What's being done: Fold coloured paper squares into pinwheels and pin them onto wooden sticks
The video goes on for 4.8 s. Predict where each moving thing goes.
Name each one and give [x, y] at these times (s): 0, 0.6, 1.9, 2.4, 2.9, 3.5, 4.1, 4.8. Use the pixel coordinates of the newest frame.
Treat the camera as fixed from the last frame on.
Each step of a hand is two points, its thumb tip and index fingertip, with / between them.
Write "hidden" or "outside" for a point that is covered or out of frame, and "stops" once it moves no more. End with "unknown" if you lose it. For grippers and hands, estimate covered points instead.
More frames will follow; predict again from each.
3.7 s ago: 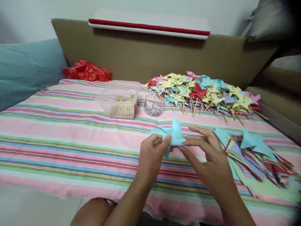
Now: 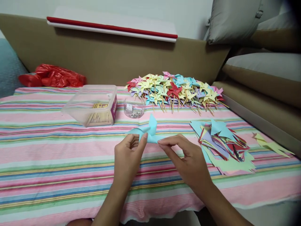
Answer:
light blue paper pinwheel: [149, 132] [156, 135] [160, 135] [162, 137] [163, 137] [162, 141] stops
left hand: [148, 135]/[141, 148] [157, 138]/[148, 150] [158, 140]/[154, 148] [159, 142]/[157, 148] [160, 145]/[159, 147] [156, 146]/[161, 143] [153, 150]/[160, 143] [154, 144]/[157, 141]
right hand: [163, 145]/[159, 146] [161, 143]/[157, 144] [160, 143]/[161, 144] [163, 142]/[171, 134] [163, 141]/[161, 139] [161, 143]/[160, 139] [161, 143]/[162, 141] [162, 141]/[162, 141]

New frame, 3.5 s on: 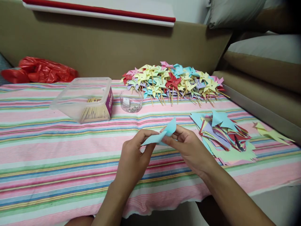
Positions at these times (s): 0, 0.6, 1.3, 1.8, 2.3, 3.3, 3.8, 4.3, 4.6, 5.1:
light blue paper pinwheel: [161, 135] [161, 136] [159, 136] [160, 142] [164, 139] [177, 102] [182, 98] [185, 96] [180, 97] [192, 92]
wooden stick: hidden hidden hidden hidden hidden hidden hidden hidden [90, 60] [146, 80]
left hand: [155, 140]/[160, 136] [152, 144]/[159, 137] [154, 138]/[156, 135] [150, 142]/[159, 138] [151, 144]/[157, 142] [82, 109]/[83, 111] [106, 83]/[103, 79] [107, 82]/[102, 78] [102, 65]/[99, 69] [147, 90]/[156, 93]
right hand: [161, 137]/[159, 133] [160, 137]/[162, 134] [161, 134]/[162, 135] [168, 139]/[166, 137] [162, 140]/[159, 140] [177, 102]/[175, 99] [184, 96]/[179, 93] [187, 93]/[180, 91] [183, 95]/[177, 92] [195, 92]/[187, 94]

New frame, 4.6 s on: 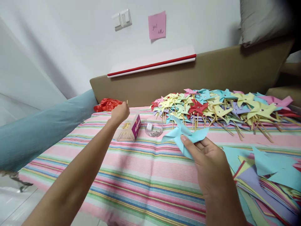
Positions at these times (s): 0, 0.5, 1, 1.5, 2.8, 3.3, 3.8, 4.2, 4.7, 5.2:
light blue paper pinwheel: [183, 134] [183, 136] [140, 187] [139, 176] [155, 139] [154, 147] [134, 133] [159, 124] [228, 71] hidden
wooden stick: [127, 103] [142, 129] [139, 151] [140, 158] [148, 154] [150, 145] [138, 150] [163, 140] [234, 81] hidden
left hand: [133, 105]/[132, 106] [140, 137]/[149, 137] [141, 156]/[148, 153] [136, 160]/[147, 167] [150, 152]/[153, 166] [142, 155]/[149, 149] [138, 142]/[145, 146] [154, 155]/[157, 148] unknown
right hand: [181, 135]/[184, 128] [182, 138]/[182, 135] [146, 175]/[144, 182] [138, 167]/[136, 167] [154, 142]/[159, 137] [153, 144]/[162, 131] [135, 155]/[134, 165] [162, 145]/[162, 155] [223, 86]/[226, 89] [273, 96]/[284, 91]

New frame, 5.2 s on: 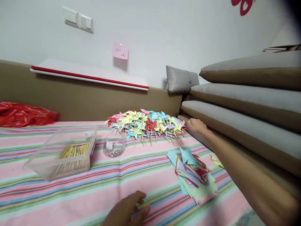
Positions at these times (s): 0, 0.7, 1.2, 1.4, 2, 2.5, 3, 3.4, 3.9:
light blue slit paper square: [189, 157] [192, 157] [196, 153] [158, 163] [133, 192] [126, 188] [125, 183] [127, 179] [131, 180]
left hand: [147, 207]/[147, 199] [146, 210]/[145, 213] [153, 198]/[153, 199] [133, 171]/[137, 171] [130, 186]/[129, 184] [127, 185]/[125, 181] [125, 183]/[123, 172] [125, 182]/[124, 173] [131, 183]/[131, 176]
right hand: [185, 122]/[187, 120] [194, 157]/[190, 155] [197, 151]/[189, 156] [161, 157]/[155, 159] [137, 180]/[144, 190] [140, 177]/[138, 163] [131, 195]/[129, 191] [136, 183]/[134, 187] [135, 182]/[136, 187]

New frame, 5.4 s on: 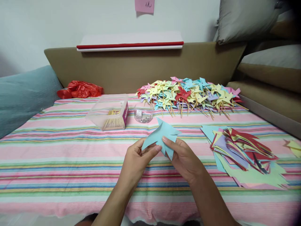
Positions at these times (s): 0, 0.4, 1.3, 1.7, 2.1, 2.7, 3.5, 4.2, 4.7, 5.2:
light blue slit paper square: [161, 136] [161, 135] [146, 135] [147, 135] [151, 135] [153, 136] [156, 138] [162, 139] [160, 139] [161, 135]
left hand: [162, 146]/[160, 140] [162, 145]/[158, 139] [148, 136]/[148, 139] [147, 136]/[147, 140] [154, 140]/[153, 144] [156, 141]/[155, 143] [156, 142]/[151, 151] [152, 138]/[157, 144] [154, 140]/[157, 146] [160, 142]/[158, 142]
right hand: [164, 136]/[158, 137] [163, 135]/[159, 135] [163, 134]/[167, 125] [155, 148]/[152, 146] [157, 142]/[156, 145] [156, 140]/[159, 146] [162, 139]/[159, 138] [162, 141]/[159, 141] [161, 142]/[158, 142] [159, 136]/[157, 136]

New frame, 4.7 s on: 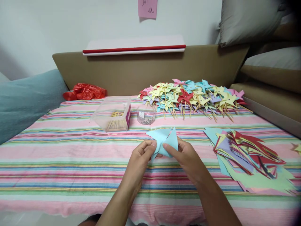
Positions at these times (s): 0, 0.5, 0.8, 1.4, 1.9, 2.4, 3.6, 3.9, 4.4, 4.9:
light blue slit paper square: [163, 141] [163, 136] [160, 137] [147, 138] [151, 137] [155, 138] [152, 138] [153, 137] [159, 141] [162, 147]
left hand: [157, 141]/[160, 147] [163, 144]/[161, 144] [158, 142]/[157, 142] [146, 137]/[146, 139] [151, 139]/[150, 143] [156, 142]/[155, 147] [152, 140]/[150, 145] [154, 141]/[152, 145] [157, 142]/[152, 150] [161, 148]/[146, 157]
right hand: [164, 143]/[160, 143] [162, 138]/[160, 138] [159, 140]/[156, 138] [163, 141]/[165, 133] [158, 143]/[156, 147] [158, 141]/[161, 146] [157, 147]/[157, 146] [156, 148]/[157, 147] [169, 138]/[172, 129] [161, 149]/[158, 149]

